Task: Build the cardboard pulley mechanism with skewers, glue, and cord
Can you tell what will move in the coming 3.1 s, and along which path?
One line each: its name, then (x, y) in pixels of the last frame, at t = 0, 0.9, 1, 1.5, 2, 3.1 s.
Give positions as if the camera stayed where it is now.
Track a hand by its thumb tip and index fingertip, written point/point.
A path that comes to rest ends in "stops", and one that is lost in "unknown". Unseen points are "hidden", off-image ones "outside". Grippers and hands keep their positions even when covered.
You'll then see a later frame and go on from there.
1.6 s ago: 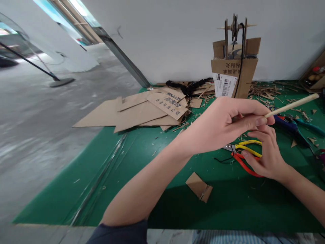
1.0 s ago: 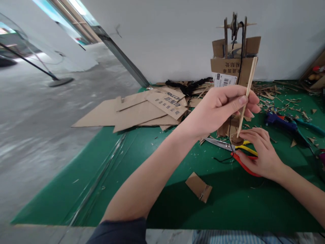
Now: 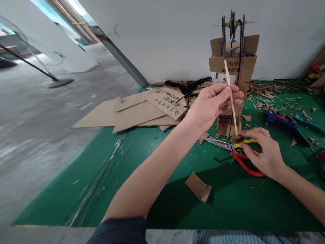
wooden skewer with cardboard wheel: (231, 99) (236, 103) (235, 102) (238, 107) (236, 100) (262, 117)
left hand: (231, 88)/(237, 91) (239, 90)/(244, 95) (239, 91)/(244, 96) (240, 93)/(245, 99) (244, 92)/(246, 99) (268, 118)/(274, 126)
right hand: (243, 141)/(240, 137) (240, 144)/(237, 139) (240, 145)/(238, 139) (247, 146)/(246, 137) (253, 136)/(250, 139) (238, 158)/(234, 147)

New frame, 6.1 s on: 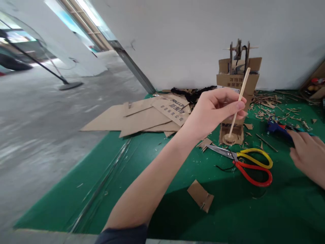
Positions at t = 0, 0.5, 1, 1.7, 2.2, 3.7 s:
wooden skewer with cardboard wheel: (239, 103) (230, 96) (226, 96) (226, 97) (226, 97) (172, 59)
blue hot glue gun: (281, 129) (278, 124) (273, 131) (261, 146) (261, 146) (263, 156)
left hand: (249, 104)/(243, 105) (239, 93)/(236, 93) (232, 95)/(232, 94) (232, 95)/(231, 95) (233, 94)/(233, 95) (170, 63)/(182, 65)
right hand: (292, 150)/(286, 137) (283, 130)/(286, 118) unknown

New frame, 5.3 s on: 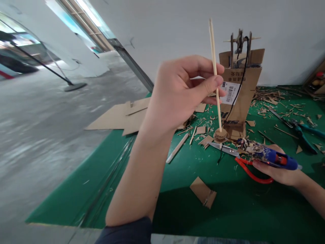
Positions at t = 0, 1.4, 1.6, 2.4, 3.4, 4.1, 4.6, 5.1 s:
wooden skewer with cardboard wheel: (216, 79) (223, 80) (224, 81) (221, 78) (215, 82) (230, 88) (236, 92) (234, 92)
blue hot glue gun: (267, 155) (265, 151) (265, 151) (266, 151) hidden (262, 148) stops
left hand: (224, 81)/(224, 75) (231, 83)/(234, 81) (232, 85)/(232, 83) (230, 80)/(233, 78) (220, 75)/(224, 75) (233, 91)/(240, 92) (242, 97)/(244, 96) (239, 95)/(243, 94)
right hand: (251, 163)/(254, 167) (251, 158)/(258, 162) (249, 159)/(260, 165) (251, 157)/(258, 162) unknown

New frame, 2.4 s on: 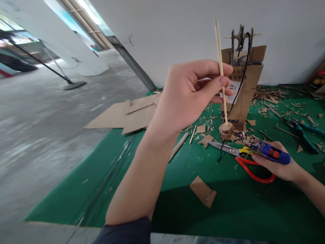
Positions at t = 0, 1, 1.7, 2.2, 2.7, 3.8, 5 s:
wooden skewer with cardboard wheel: (222, 76) (215, 80) (230, 86) (237, 91) (235, 90) (233, 87) (236, 89)
blue hot glue gun: (267, 150) hidden (262, 147) (261, 146) (261, 146) (263, 146) (261, 148)
left hand: (231, 77)/(234, 76) (221, 73)/(225, 73) (234, 89)/(241, 90) (243, 96)/(245, 95) (240, 94)/(244, 93) (237, 88)/(249, 88) (238, 93)/(247, 91)

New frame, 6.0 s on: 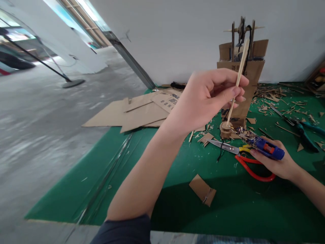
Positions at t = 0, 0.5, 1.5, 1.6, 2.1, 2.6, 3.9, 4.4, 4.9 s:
wooden skewer with cardboard wheel: (237, 86) (241, 88) (238, 87) (238, 87) (238, 88) (240, 89) (236, 85) (195, 68) (201, 75)
blue hot glue gun: (261, 145) (261, 146) (261, 145) (261, 145) (261, 144) (261, 144) (264, 145) (303, 108) (286, 119)
left hand: (244, 91)/(247, 89) (247, 95)/(248, 92) (247, 93)/(244, 91) (246, 94)/(244, 90) (248, 94)/(245, 91) (249, 96)/(246, 94) (247, 92)/(237, 93) (200, 41)/(189, 50) (191, 33)/(183, 47)
right hand: (249, 151)/(251, 150) (249, 152)/(251, 152) (249, 152)/(251, 151) (249, 152)/(250, 150) (249, 151)/(250, 148) (249, 150)/(249, 147) (251, 152)/(252, 148) (290, 119)/(301, 108) (282, 121)/(289, 110)

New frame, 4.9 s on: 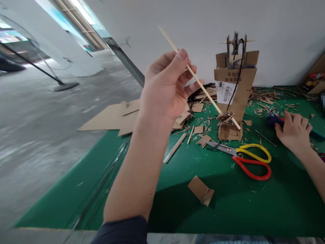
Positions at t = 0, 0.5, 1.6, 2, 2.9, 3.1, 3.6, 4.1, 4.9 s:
wooden skewer with cardboard wheel: (199, 82) (212, 88) (211, 87) (208, 84) (215, 87) (212, 86) (207, 82) (220, 90) (211, 83)
blue hot glue gun: (279, 121) (286, 124) stops
left hand: (190, 47)/(183, 58) (202, 61)/(199, 74) (200, 62)/(194, 70) (194, 58)/(190, 68) (206, 69)/(203, 77) (199, 63)/(195, 73) (188, 59)/(186, 70) (210, 71)/(205, 82) (203, 65)/(197, 78)
right hand: (276, 123)/(282, 112) (236, 131)/(233, 129) (237, 124)/(235, 119) (254, 110)/(258, 116) (241, 120)/(241, 123) (243, 123)/(244, 128) (244, 134)/(252, 141) (253, 129)/(251, 126) (262, 127)/(266, 129)

